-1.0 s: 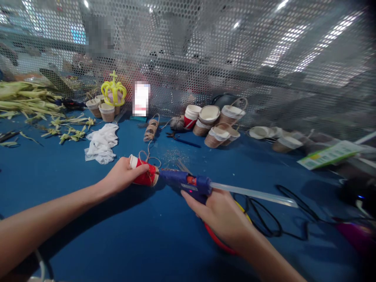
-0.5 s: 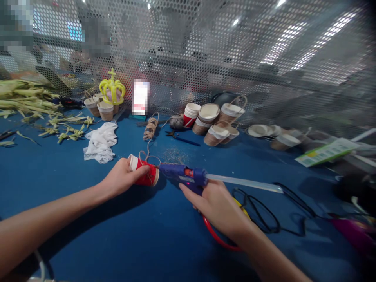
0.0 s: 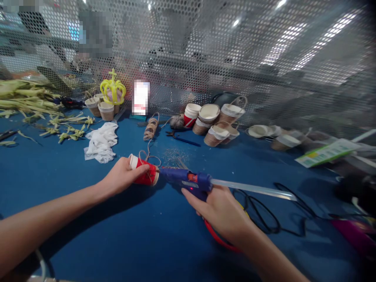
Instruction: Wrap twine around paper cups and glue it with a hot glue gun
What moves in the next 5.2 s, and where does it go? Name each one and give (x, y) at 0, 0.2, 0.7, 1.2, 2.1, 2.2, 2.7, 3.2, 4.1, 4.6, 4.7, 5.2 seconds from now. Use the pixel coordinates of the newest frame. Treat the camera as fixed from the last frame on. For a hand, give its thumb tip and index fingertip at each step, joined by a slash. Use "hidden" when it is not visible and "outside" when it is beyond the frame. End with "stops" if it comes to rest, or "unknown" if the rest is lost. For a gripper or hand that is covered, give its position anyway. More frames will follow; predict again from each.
red paper cup: (145, 172) (144, 172) (143, 171) (143, 172) (144, 173) (144, 173) (144, 173) (145, 171) (151, 182) (151, 188) stops
blue hot glue gun: (188, 179) (188, 180) (187, 188) (187, 188) (186, 176) (188, 178) (189, 179) (209, 156) (201, 159) hidden hidden hidden
strand of jute twine: (147, 156) (147, 156) (147, 156) (147, 156) (147, 156) (147, 156) (147, 156) (147, 156) (154, 161) (166, 162) (174, 160) (179, 158)
left hand: (150, 167)/(148, 174) (150, 166)/(149, 174) (151, 166)/(152, 174) (151, 166)/(150, 174) (149, 168)/(146, 175) (149, 167)/(147, 174) (150, 167)/(147, 175) (149, 166)/(142, 176) (156, 182)/(151, 190) (158, 183)/(150, 192) (158, 180)/(151, 188) (156, 178)/(152, 186)

